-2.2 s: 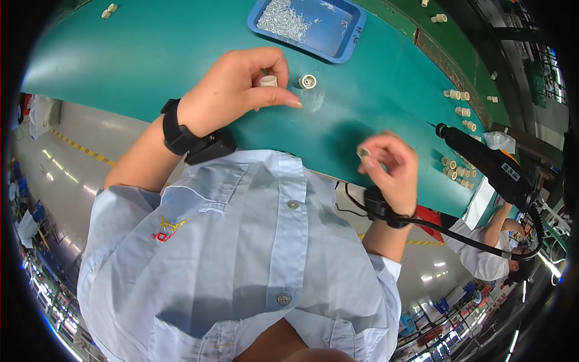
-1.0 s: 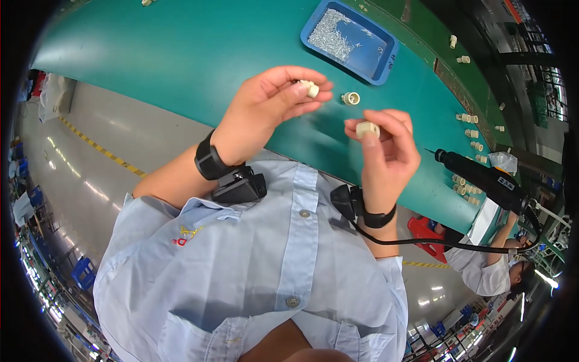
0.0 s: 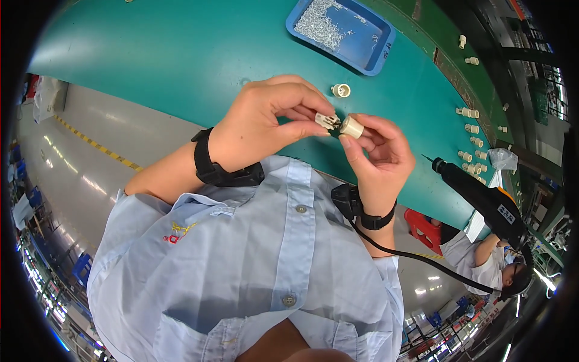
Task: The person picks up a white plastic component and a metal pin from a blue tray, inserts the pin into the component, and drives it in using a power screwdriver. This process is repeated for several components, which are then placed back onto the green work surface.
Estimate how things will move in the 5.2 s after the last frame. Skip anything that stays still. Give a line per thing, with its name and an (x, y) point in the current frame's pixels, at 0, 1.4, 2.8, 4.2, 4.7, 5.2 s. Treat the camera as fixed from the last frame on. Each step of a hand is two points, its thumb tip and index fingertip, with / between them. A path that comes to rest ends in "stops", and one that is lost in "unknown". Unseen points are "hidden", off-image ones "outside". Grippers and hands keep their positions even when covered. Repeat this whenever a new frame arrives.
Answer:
black and orange power screwdriver: (479, 199) (479, 199) (484, 92) (473, 71) (493, 113) (503, 128)
white plastic socket: (352, 128) (333, 125) (294, 114) stops
left hand: (318, 130)/(329, 112) (315, 129)/(327, 115) (299, 99)/(305, 62) (319, 47)/(331, 40) (355, 78)/(364, 70) (368, 78)/(367, 66)
right hand: (344, 141)/(358, 119) (345, 155)/(357, 142) (514, 94)/(505, 65) (472, 44)/(457, 33) (529, 118)/(514, 74) (559, 167)/(556, 112)

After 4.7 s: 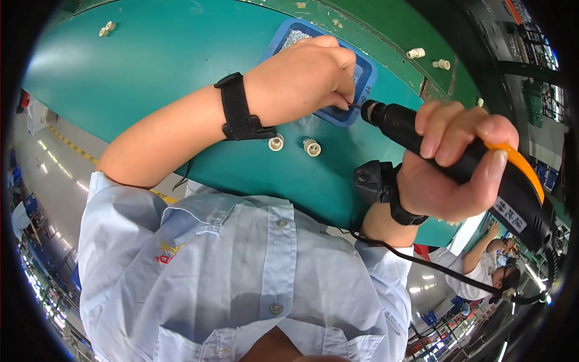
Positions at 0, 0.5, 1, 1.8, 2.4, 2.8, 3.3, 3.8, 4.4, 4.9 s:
black and orange power screwdriver: (460, 163) (469, 178) (447, 217) (420, 177) (409, 159) (441, 169) (449, 158) (444, 155) (421, 207) (431, 215)
white plastic socket: (312, 148) (312, 148) (312, 148) (321, 128) (324, 132) (327, 135) (320, 133) stops
left hand: (335, 104)/(344, 97) (346, 108)/(345, 96) (337, 130)/(340, 123) (315, 134)/(322, 125) (319, 136)/(325, 128) (320, 140)/(325, 132) (328, 122)/(344, 99) (330, 112)/(343, 97) (330, 143)/(327, 134) (334, 145)/(333, 137)
right hand: (502, 165)/(491, 123) (529, 215)/(534, 165) (500, 287)/(516, 250) (468, 179)/(446, 134) (420, 142)/(408, 120) (488, 182)/(471, 142) (493, 149)/(479, 115) (489, 150)/(473, 116) (494, 252)/(489, 203) (494, 269)/(494, 219)

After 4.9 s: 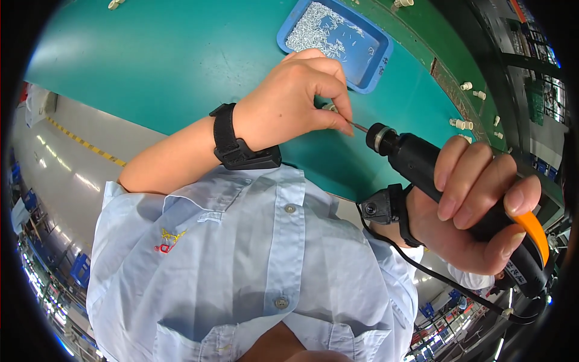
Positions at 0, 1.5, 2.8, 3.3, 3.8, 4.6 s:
black and orange power screwdriver: (461, 195) (441, 154) (458, 93) (465, 171) (436, 150) (402, 124)
white plastic socket: (331, 109) (335, 112) (340, 123) (335, 120) stops
left hand: (343, 127)/(343, 118) (331, 122)/(337, 111) (335, 117)/(343, 98) (337, 108)/(336, 99) (314, 115)/(318, 96) (312, 118)/(313, 104)
right hand: (515, 255)/(518, 202) (473, 169)/(453, 120) (486, 81)/(464, 55) (527, 228)/(529, 180) (504, 177)/(483, 116) (405, 103)/(385, 81)

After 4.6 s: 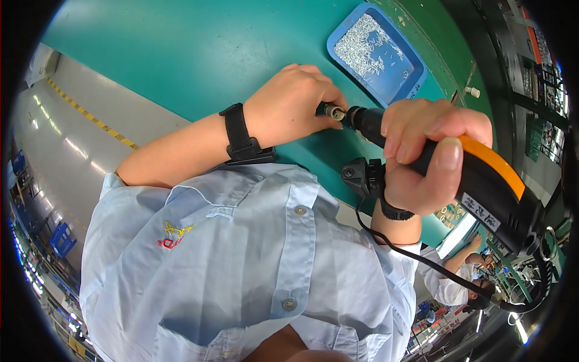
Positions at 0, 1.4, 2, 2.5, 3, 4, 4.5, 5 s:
black and orange power screwdriver: (448, 165) (491, 189) (479, 201) (473, 208) (455, 185) (444, 167) (449, 223) (440, 228)
white plastic socket: (369, 136) (369, 136) (369, 136) (369, 136) (369, 136) (369, 136) outside outside
white plastic socket: (336, 113) (341, 124) (341, 124) (339, 118) (338, 114) (356, 101) hidden hidden
left hand: (335, 124)/(339, 110) (371, 102)/(380, 90) (359, 115)/(356, 109) (350, 123)/(356, 114) (338, 127)/(348, 111) (350, 122)/(358, 105) (363, 130)/(365, 119) outside
right hand: (457, 149)/(440, 122) (527, 222)/(532, 185) (520, 247)/(526, 208) (514, 253)/(523, 210) (486, 189)/(478, 146) (504, 183)/(499, 160) (471, 216)/(469, 205) (434, 230)/(452, 203)

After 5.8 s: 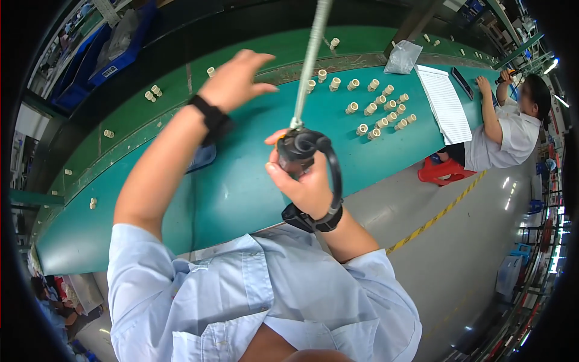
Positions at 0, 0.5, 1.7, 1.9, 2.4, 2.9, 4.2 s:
black and orange power screwdriver: (297, 152) (314, 153) (274, 160) (276, 165) (277, 164) (290, 103) (192, 100)
white plastic socket: (310, 86) (310, 86) (310, 86) (296, 83) hidden hidden hidden
white plastic socket: (322, 75) (322, 75) (322, 75) (322, 75) (314, 74) (225, 153) (190, 204)
left hand: (271, 87)/(271, 57) (232, 54)/(224, 45) (305, 93)/(295, 76) (298, 91)/(295, 84) (313, 85)/(308, 74) (237, 163)/(234, 148) (216, 221)/(207, 203)
right hand: (271, 167)/(272, 142) (291, 160)/(289, 136) (260, 178)/(264, 145) (266, 182)/(273, 144) (267, 181)/(274, 144) (259, 127)/(262, 94) (172, 93)/(173, 87)

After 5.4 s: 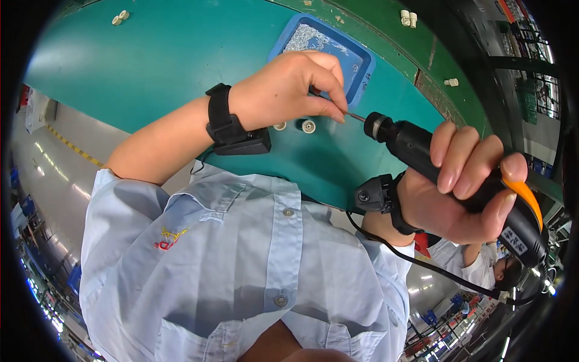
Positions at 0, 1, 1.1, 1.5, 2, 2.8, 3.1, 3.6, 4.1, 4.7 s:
black and orange power screwdriver: (457, 176) (411, 161) (406, 158) (398, 151) (449, 118) (447, 163) (435, 181) (414, 148) (415, 153) (431, 193)
white plastic socket: (308, 126) (319, 126) (319, 127) (323, 131) (319, 138) (314, 131) (316, 129) (318, 126) (319, 129) (312, 128)
left hand: (337, 121)/(339, 112) (314, 130)/(317, 126) (315, 129)/(318, 126) (313, 135)/(320, 127) (313, 141)/(315, 135) (329, 115)/(335, 108) (329, 138)/(326, 126) (315, 137)/(322, 123) (314, 138)/(322, 122) (321, 150)/(319, 139)
right hand: (511, 214)/(516, 170) (426, 153)/(412, 115) (418, 147)/(407, 113) (398, 134)/(391, 118) (480, 103)/(465, 80) (510, 205)/(504, 155) (504, 220)/(495, 171) (426, 133)/(420, 105) (440, 146)/(425, 112) (500, 232)/(495, 189)

